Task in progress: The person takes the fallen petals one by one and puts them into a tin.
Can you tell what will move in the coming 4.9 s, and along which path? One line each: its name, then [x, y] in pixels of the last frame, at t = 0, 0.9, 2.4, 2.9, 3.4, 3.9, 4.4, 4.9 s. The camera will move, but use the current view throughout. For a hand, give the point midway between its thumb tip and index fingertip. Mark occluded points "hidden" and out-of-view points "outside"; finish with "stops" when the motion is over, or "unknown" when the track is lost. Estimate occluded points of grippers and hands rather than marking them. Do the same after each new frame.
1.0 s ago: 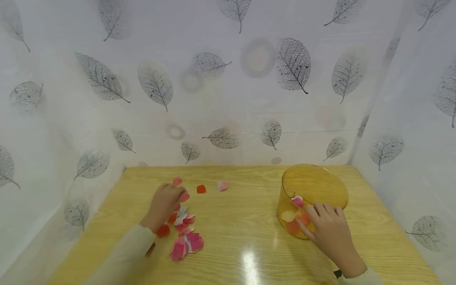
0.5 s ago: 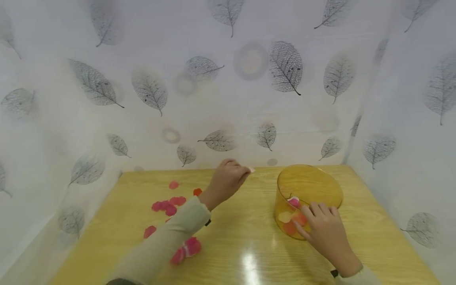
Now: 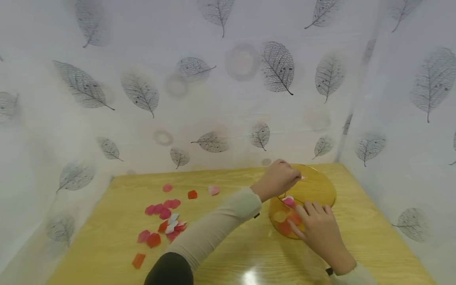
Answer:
pale pink and white petal: [301, 177] [298, 204] stops
light pink petal: [214, 190] [214, 190] [214, 190] [215, 192] [215, 187] [240, 176] [285, 174] hidden
left hand: [300, 180] [301, 187] [216, 191] [216, 193] [217, 187] [241, 176] [284, 175] [287, 179]

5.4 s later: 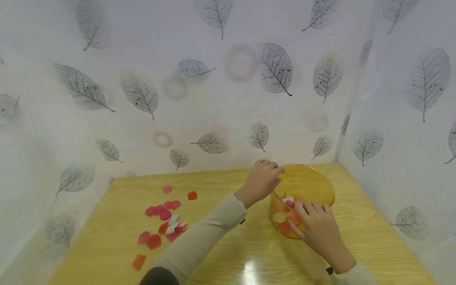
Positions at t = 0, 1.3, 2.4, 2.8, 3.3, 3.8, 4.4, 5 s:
white petal: [174, 218] hidden [170, 220] [171, 218] [177, 219] [181, 211] [197, 197] [250, 181]
left hand: [282, 177] [179, 222] [171, 222] [172, 220] [177, 219] [180, 215] [194, 197] [247, 180]

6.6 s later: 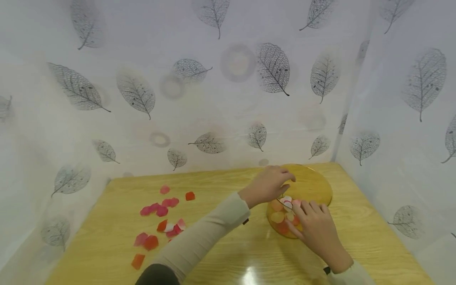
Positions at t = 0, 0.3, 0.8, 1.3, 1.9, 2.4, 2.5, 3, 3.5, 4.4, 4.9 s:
red petal: [190, 196] [190, 196] [190, 196] [190, 196] [190, 195] [196, 190] [202, 187] [252, 179] [286, 188] hidden hidden
left hand: [292, 185] [263, 179] [203, 189] [193, 198] [191, 199] [199, 192] [205, 190] [257, 181] [289, 192] [264, 199] [200, 211]

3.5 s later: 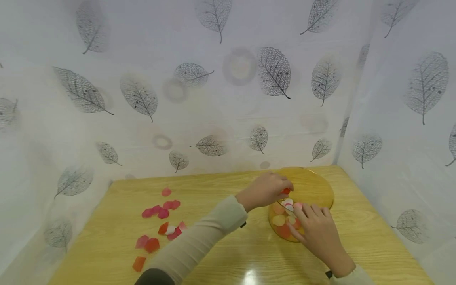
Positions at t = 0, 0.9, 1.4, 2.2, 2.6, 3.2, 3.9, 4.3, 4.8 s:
coral pink petal: [175, 204] [175, 204] [175, 204] [175, 204] [175, 203] [178, 197] [191, 216] stops
deep pink petal: [168, 205] [168, 205] [168, 205] hidden hidden [175, 200] [189, 208] stops
left hand: [290, 194] [265, 201] [201, 213] [176, 206] [176, 205] [179, 200] [191, 196] [192, 208] [192, 216]

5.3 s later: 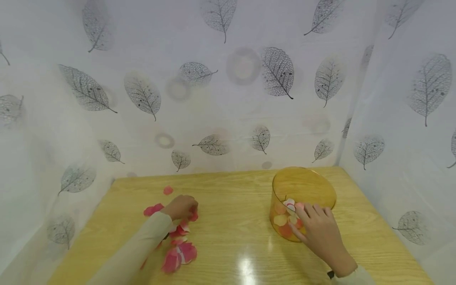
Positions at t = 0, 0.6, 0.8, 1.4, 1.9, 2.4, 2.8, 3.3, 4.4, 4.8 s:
coral pink petal: [195, 215] [233, 190] [260, 181] [299, 202] hidden hidden hidden hidden hidden hidden
left hand: [193, 215] [232, 190] [259, 182] [298, 203] [298, 196] [248, 188] [202, 204] [191, 209] stops

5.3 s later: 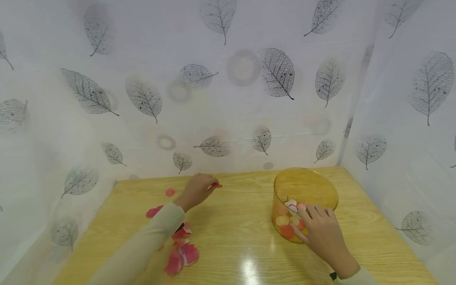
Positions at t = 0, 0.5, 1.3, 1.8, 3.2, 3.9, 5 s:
deep pink petal: [217, 186] [283, 183] hidden hidden hidden hidden hidden
round pink petal: [170, 192] [170, 192] [170, 192] [170, 192] [171, 192] [173, 186] [278, 187]
left hand: [218, 188] [282, 185] [304, 204] [267, 194] [171, 193] [174, 188] [281, 192]

